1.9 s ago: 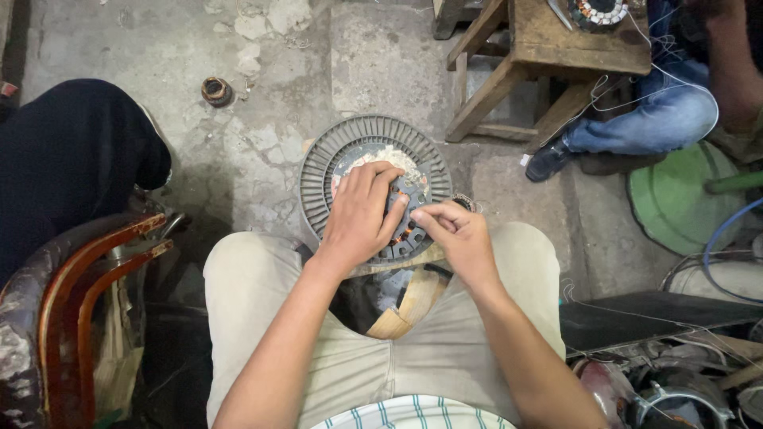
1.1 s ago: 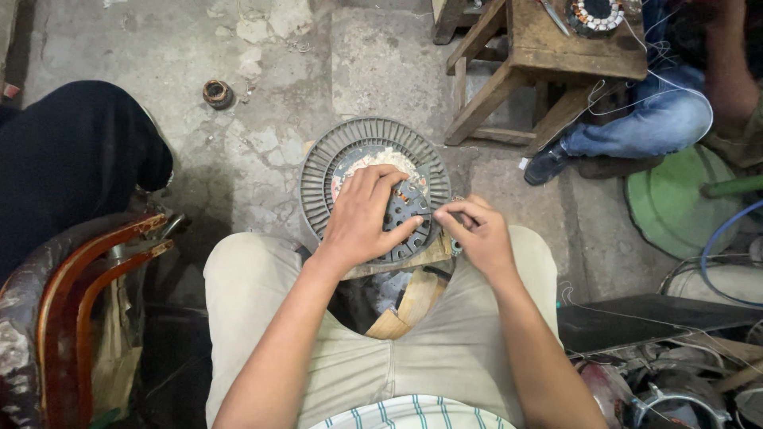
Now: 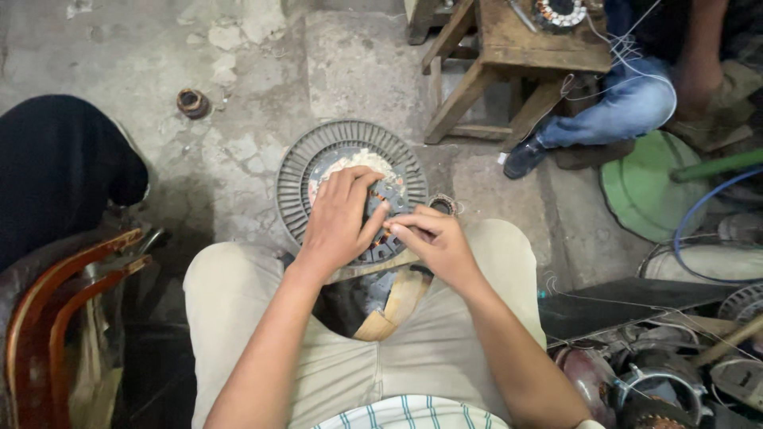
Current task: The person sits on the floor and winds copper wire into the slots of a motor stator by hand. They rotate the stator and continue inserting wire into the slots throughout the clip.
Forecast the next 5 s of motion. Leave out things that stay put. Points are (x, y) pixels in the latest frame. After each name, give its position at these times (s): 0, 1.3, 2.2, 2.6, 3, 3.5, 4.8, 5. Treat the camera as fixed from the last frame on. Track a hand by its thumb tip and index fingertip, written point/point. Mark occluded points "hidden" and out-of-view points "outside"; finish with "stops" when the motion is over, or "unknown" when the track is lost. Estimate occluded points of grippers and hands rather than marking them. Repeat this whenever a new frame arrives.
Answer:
thin copper wire: (386, 224) (412, 210) (404, 226) (402, 237) (401, 244) (404, 232) (411, 214) (412, 217)
left hand: (389, 209)/(378, 175) (390, 216)/(375, 175) (389, 215)/(374, 174) (391, 214)/(374, 175) (386, 208)/(372, 173) (384, 206)/(367, 172) (397, 230)/(379, 182) (399, 239)/(386, 190)
right hand: (395, 234)/(390, 224) (417, 213)/(416, 211) (406, 235)/(406, 226) (400, 243)/(411, 237) (401, 247)/(408, 242) (414, 235)/(408, 228) (413, 227)/(412, 215) (402, 231)/(396, 217)

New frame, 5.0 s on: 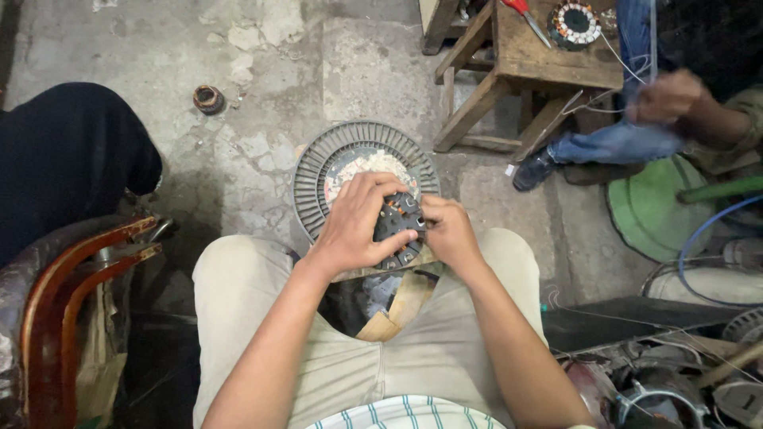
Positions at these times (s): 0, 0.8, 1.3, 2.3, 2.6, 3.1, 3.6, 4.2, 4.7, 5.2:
thin copper wire: (423, 219) (427, 238) (406, 210) (421, 239) (427, 237) (433, 229) (419, 248) (420, 240) (409, 216) (433, 210)
left hand: (413, 238)/(402, 189) (408, 219)/(389, 175) (401, 206)/(389, 172) (408, 223)/(393, 180) (409, 219)/(394, 176) (407, 220)/(393, 177) (410, 221)/(394, 177) (409, 219)/(391, 175) (402, 207)/(392, 173) (413, 224)/(392, 174)
right hand: (413, 232)/(407, 218) (429, 242)/(429, 242) (416, 214)/(406, 211) (412, 244)/(406, 226) (431, 243)/(430, 241) (435, 231)/(434, 236) (424, 255)/(426, 248) (424, 244)/(425, 245) (421, 220)/(411, 219) (442, 210)/(435, 211)

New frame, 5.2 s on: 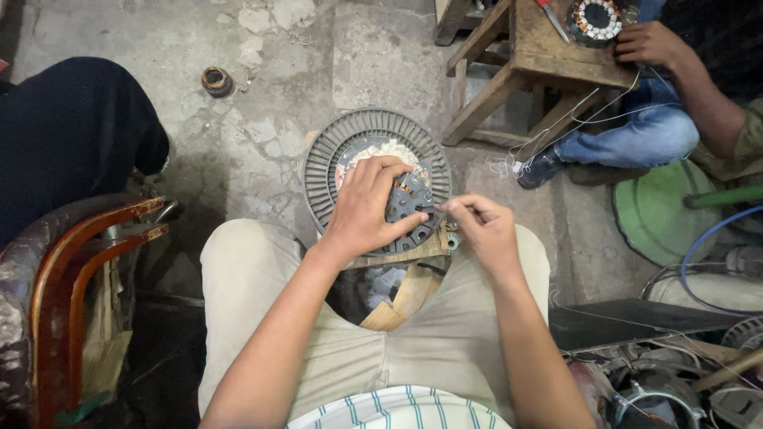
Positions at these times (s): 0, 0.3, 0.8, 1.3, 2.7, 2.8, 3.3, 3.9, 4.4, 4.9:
thin copper wire: (442, 206) (439, 207) (427, 234) (435, 233) (429, 215) (431, 220) (456, 231) (490, 228) (518, 225) (510, 210)
left hand: (424, 219)/(405, 168) (423, 221)/(407, 170) (420, 213)/(403, 170) (419, 210)/(403, 167) (420, 219)/(402, 168) (418, 218)/(404, 167) (423, 209)/(405, 165) (424, 202)/(410, 165) (422, 209)/(409, 171) (420, 209)/(407, 171)
right hand: (452, 206)/(444, 208) (445, 212)/(447, 208) (431, 238)/(435, 233) (437, 239)/(438, 238) (437, 213)/(426, 222) (441, 221)/(432, 228) (469, 253)/(466, 249) (535, 228)/(517, 222) (570, 240)/(569, 236) (514, 215)/(524, 185)

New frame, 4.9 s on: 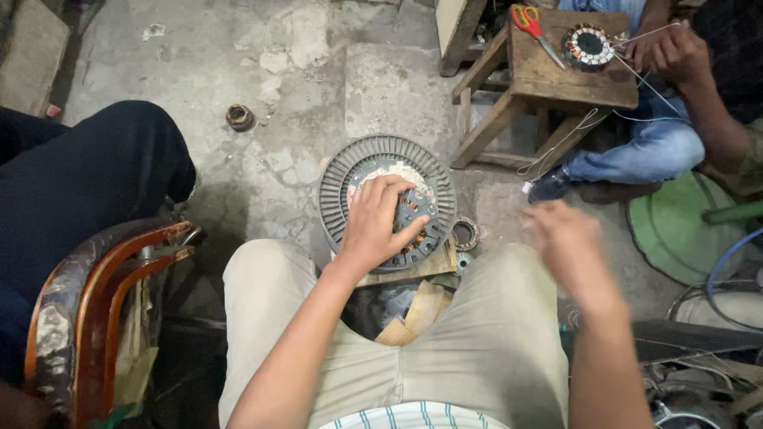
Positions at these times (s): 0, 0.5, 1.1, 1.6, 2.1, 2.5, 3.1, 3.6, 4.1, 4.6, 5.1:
thin copper wire: (513, 219) (439, 218) (435, 206) (443, 213) (445, 218) (435, 223) (439, 236) (437, 240) (443, 234) (439, 237) (415, 240)
right hand: (517, 224)/(525, 195) (442, 220)/(442, 216) (453, 205)/(435, 210) (457, 212)/(444, 216) (451, 221)/(450, 218) (434, 231)/(433, 224) (446, 241)/(444, 237) (437, 247)/(443, 245) (443, 239)/(447, 236) (442, 239)/(447, 239) (427, 245)/(421, 237)

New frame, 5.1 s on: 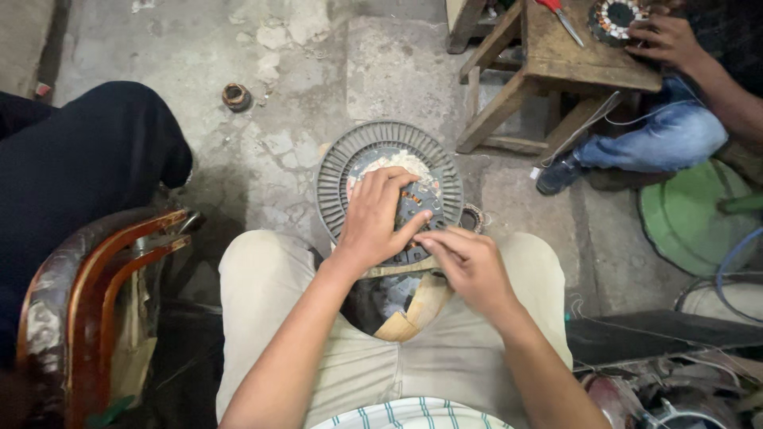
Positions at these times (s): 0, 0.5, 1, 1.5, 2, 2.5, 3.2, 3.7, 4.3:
thin copper wire: (416, 238) (437, 220) (437, 214) (443, 211) (445, 213) (445, 231) (433, 210) (465, 229) (444, 218)
right hand: (430, 245)/(423, 236) (454, 223)/(439, 222) (456, 220)/(438, 217) (453, 214)/(444, 212) (450, 219)/(448, 217) (451, 242)/(450, 235) (448, 214)/(431, 210) (477, 229)/(470, 225) (449, 227)/(450, 223)

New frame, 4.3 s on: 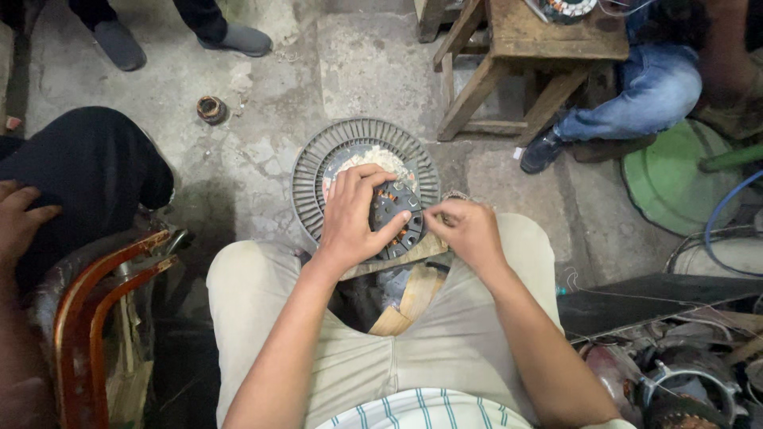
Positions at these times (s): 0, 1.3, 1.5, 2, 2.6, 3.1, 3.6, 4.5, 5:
thin copper wire: (423, 212) (417, 204) (427, 205) (421, 221) (419, 236) (422, 236) (426, 233) (434, 210) (424, 223)
right hand: (428, 221)/(430, 216) (425, 208)/(419, 206) (431, 208)/(429, 207) (423, 228)/(422, 220) (424, 243)/(425, 239) (426, 238)/(429, 239) (430, 238)/(431, 242) (443, 207)/(438, 212) (420, 227)/(422, 222)

